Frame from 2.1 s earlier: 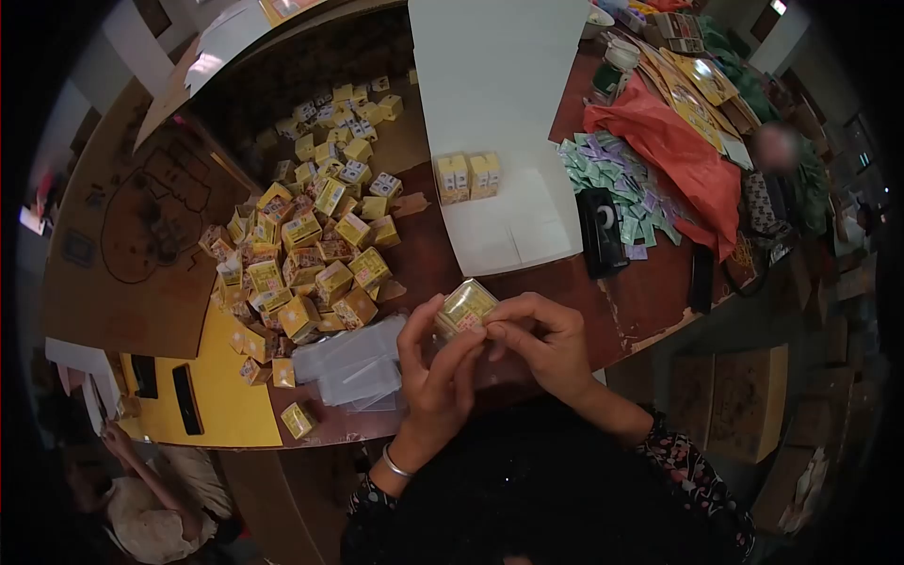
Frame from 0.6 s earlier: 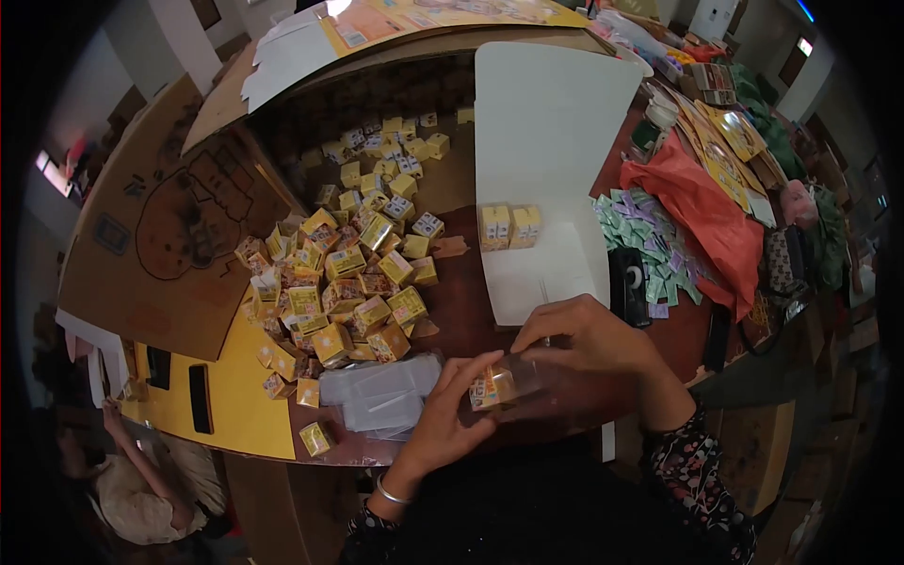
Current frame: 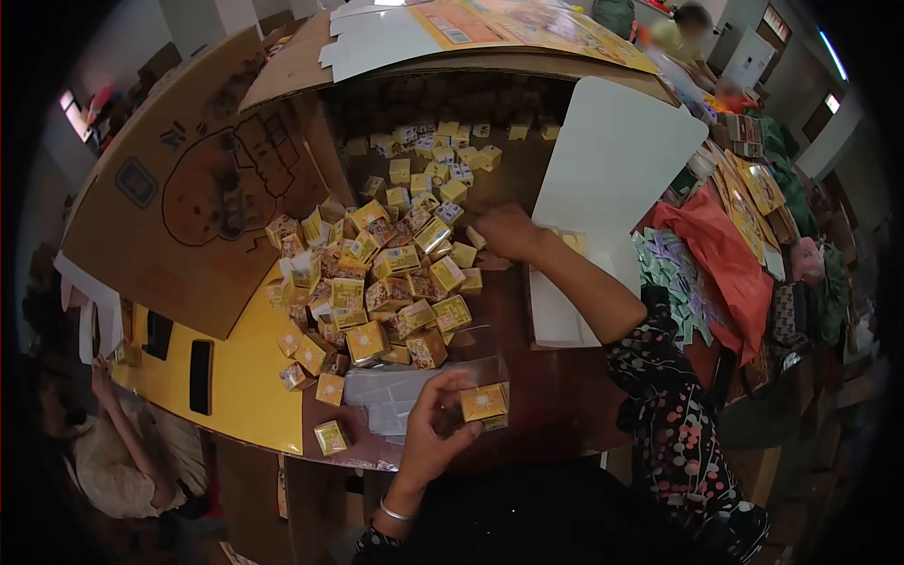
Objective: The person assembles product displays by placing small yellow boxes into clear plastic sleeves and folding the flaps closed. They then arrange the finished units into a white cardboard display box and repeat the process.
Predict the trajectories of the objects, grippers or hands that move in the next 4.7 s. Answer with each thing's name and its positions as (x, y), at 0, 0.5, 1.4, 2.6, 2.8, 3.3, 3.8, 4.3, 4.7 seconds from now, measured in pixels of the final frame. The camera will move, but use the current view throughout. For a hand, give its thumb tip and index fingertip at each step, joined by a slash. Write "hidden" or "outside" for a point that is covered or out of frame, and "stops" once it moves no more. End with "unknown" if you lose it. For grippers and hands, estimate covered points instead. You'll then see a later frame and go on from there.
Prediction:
clear plastic sleeve: (482, 387) (506, 400) (555, 432) (545, 379) (540, 384) (552, 414) stops
small yellow printed box: (484, 405) (509, 415) (557, 447) (549, 416) (550, 423) (555, 438) stops
yellow milk carton keychain: (476, 236) (580, 314) (591, 352) (556, 394) (540, 385) (551, 401) (545, 403) (554, 405) (553, 406)
left hand: (481, 426)/(464, 372) (505, 436)/(486, 377) (541, 480)/(530, 393) (539, 427)/(516, 359) (538, 432)/(508, 361) (538, 425)/(529, 392) (538, 421)/(531, 390) (548, 418)/(539, 375) (545, 415)/(540, 384)
right hand: (485, 240)/(471, 227) (594, 327)/(580, 292) (600, 377)/(608, 349) (577, 386)/(581, 358) (580, 410)/(577, 341) (566, 413)/(569, 395) (555, 405)/(563, 392) (559, 387)/(567, 385) (562, 404)/(566, 391)

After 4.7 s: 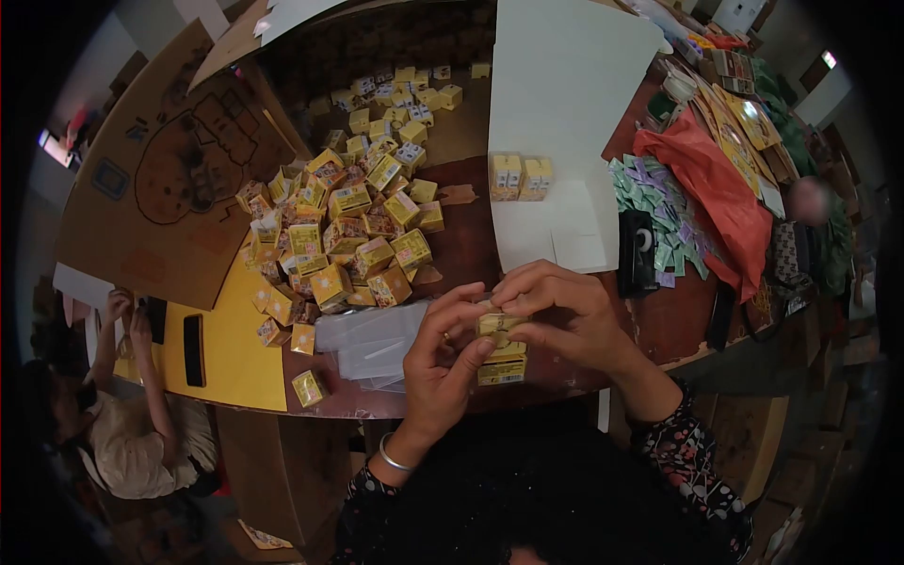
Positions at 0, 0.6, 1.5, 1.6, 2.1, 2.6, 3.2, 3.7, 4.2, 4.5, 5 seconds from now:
clear plastic sleeve: (500, 345) (521, 346) (530, 342) (530, 342) (521, 334) (518, 332) (534, 338) (513, 384) (500, 397) (502, 398) (515, 397)
small yellow printed box: (501, 370) (521, 368) (529, 369) (529, 368) (521, 360) (518, 355) (531, 364) (514, 408) (504, 419) (505, 420) (517, 418)
yellow milk carton keychain: (500, 332) (522, 336) (532, 328) (531, 328) (522, 322) (518, 318) (535, 326) (513, 372) (498, 386) (500, 388) (513, 389)
left hand: (492, 342)/(483, 306) (511, 340)/(504, 308) (523, 340)/(516, 289) (523, 340)/(517, 290) (515, 333)/(510, 290) (504, 325)/(504, 298) (524, 338)/(522, 294) (502, 379)/(500, 349) (490, 405)/(482, 370) (492, 406)/(486, 372) (500, 404)/(495, 387)
right hand: (511, 329)/(513, 314) (528, 326)/(528, 319) (541, 307)/(544, 309) (541, 306)/(544, 308) (532, 311)/(535, 305) (532, 325)/(528, 304) (550, 311)/(549, 306) (529, 373)/(523, 349) (517, 387)/(514, 360) (517, 393)/(517, 373) (539, 397)/(527, 373)

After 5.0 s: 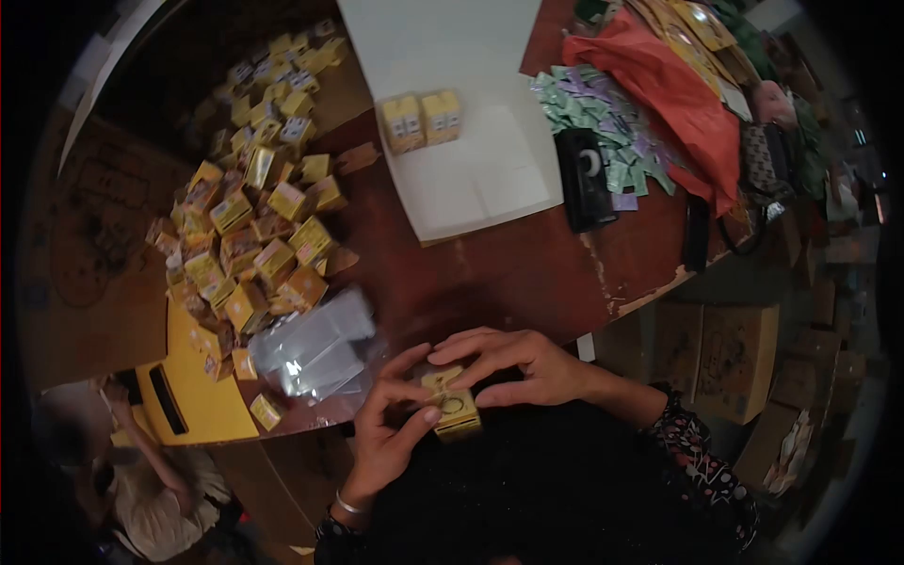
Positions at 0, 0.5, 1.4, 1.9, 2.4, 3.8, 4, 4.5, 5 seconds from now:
clear plastic sleeve: (452, 401) (448, 368) (434, 333) (437, 303) (449, 311) (474, 103) stops
small yellow printed box: (459, 425) (459, 391) (448, 354) (455, 349) (461, 344) (476, 116) (468, 119) stops
yellow milk carton keychain: (448, 391) (442, 356) (426, 322) (436, 303) (446, 299) (473, 95) stops
clear plastic sleeve: hidden hidden hidden hidden hidden hidden (299, 335) (318, 329) (285, 357)
left hand: (438, 410)/(428, 392) (443, 392)/(429, 379) (431, 363)/(418, 350) (446, 344)/(442, 334) (448, 341)/(434, 322) (430, 327)/(429, 293) (324, 343)/(301, 320) (308, 341)/(288, 319) (279, 348)/(262, 342)
right hand: (482, 395)/(459, 372) (604, 205)/(602, 207) (617, 238)/(615, 239) (462, 333)/(452, 320) (456, 327)/(448, 316) (477, 118)/(466, 89) (481, 110)/(474, 77) (405, 271)/(392, 253) (335, 326)/(311, 297)

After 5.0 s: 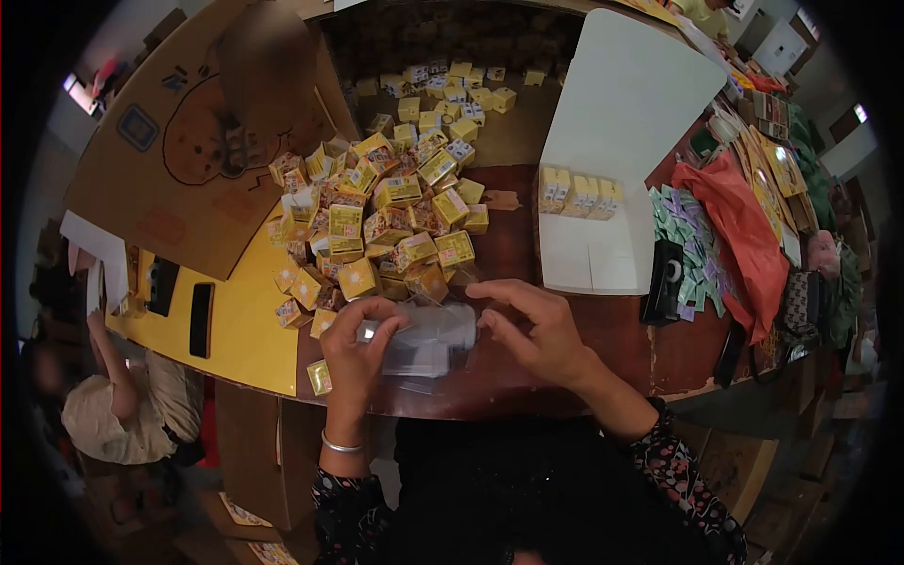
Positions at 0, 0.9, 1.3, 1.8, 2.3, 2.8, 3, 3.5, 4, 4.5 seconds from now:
clear plastic sleeve: (421, 329) (512, 350) (523, 341) (469, 342) (446, 340) (491, 330) (500, 335) (509, 332) (509, 335) (522, 338)
small yellow printed box: (451, 206) (451, 206) (451, 206) (451, 206) (451, 206) (542, 271) (531, 282) (568, 281) (557, 287) (546, 313)
small yellow printed box: (476, 218) (476, 218) (476, 218) (476, 218) (486, 218) (499, 233) stops
left hand: (403, 321)/(390, 310) (499, 365)/(499, 314) (528, 359)/(514, 305) (471, 364)/(456, 314) (447, 365)/(426, 320) (499, 356)/(473, 304) (512, 360)/(485, 307) (512, 357)/(490, 308) (521, 356)/(497, 301) (531, 361)/(510, 299)
right hand: (485, 321)/(476, 290) (546, 351)/(523, 307) (534, 345)/(544, 285) (526, 232)/(524, 213) (491, 230)/(490, 203) (543, 300)/(567, 263) (552, 320)/(564, 283) (575, 294)/(577, 249) (575, 306)/(563, 253) (564, 323)/(543, 286)

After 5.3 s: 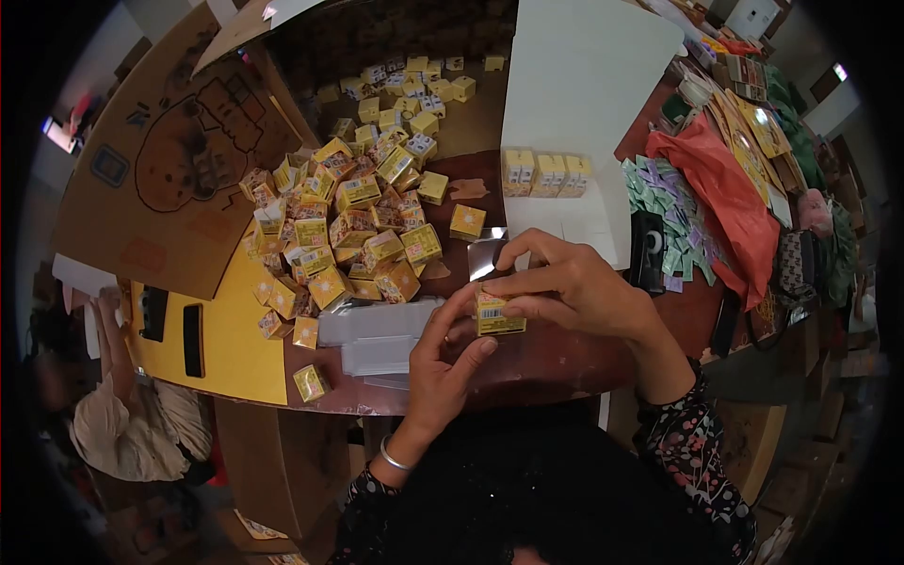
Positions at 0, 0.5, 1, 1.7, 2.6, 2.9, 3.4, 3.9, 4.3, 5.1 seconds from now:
clear plastic sleeve: (494, 308) (498, 302) (503, 317) (509, 328) (527, 313) (536, 313) (538, 316) (544, 315) (542, 304) (542, 305)
small yellow printed box: (499, 311) (504, 309) (504, 313) (511, 326) (528, 313) (536, 313) (538, 316) (545, 314) (547, 301) (547, 300)
left hand: (495, 342)/(471, 285) (496, 337)/(481, 292) (496, 338)/(479, 295) (502, 343)/(494, 298) (516, 335)/(511, 310) (526, 334)/(521, 309) (527, 338)/(523, 311) (535, 337)/(531, 310) (538, 334)/(544, 314) (538, 336)/(538, 309)
right hand: (514, 314)/(491, 286) (511, 343)/(502, 275) (512, 319)/(527, 302) (514, 309)/(515, 306) (670, 268)/(667, 271) (659, 279)/(656, 285) (667, 286)/(663, 290) (653, 295)/(649, 297) (630, 319)/(633, 317) (552, 321)/(562, 308)

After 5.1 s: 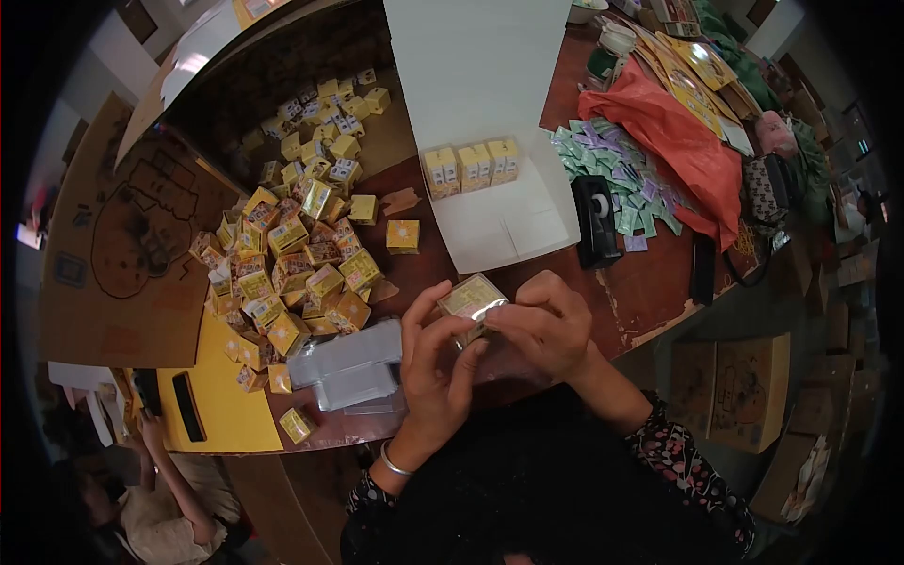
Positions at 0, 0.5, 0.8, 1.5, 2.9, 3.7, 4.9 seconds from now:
clear plastic sleeve: (473, 311) (447, 316) (466, 324) (387, 333) (424, 382) (475, 401) (437, 322)
small yellow printed box: (473, 307) (441, 312) (441, 332) (391, 351) (433, 398) (463, 391) (446, 349)
yellow milk carton keychain: hidden hidden hidden hidden (419, 330) (444, 281) (430, 315)
left hand: (480, 342)/(469, 317) (455, 339)/(411, 328) (454, 360)/(413, 300) (401, 377)/(375, 327) (430, 432)/(419, 359) (471, 423)/(446, 368) (456, 368)/(409, 306)
right hand: (490, 324)/(492, 311) (497, 348)/(475, 248) (491, 293)/(477, 278) (353, 169)/(332, 160) (465, 365)/(410, 297) (470, 294)/(453, 261) (459, 338)/(436, 282)

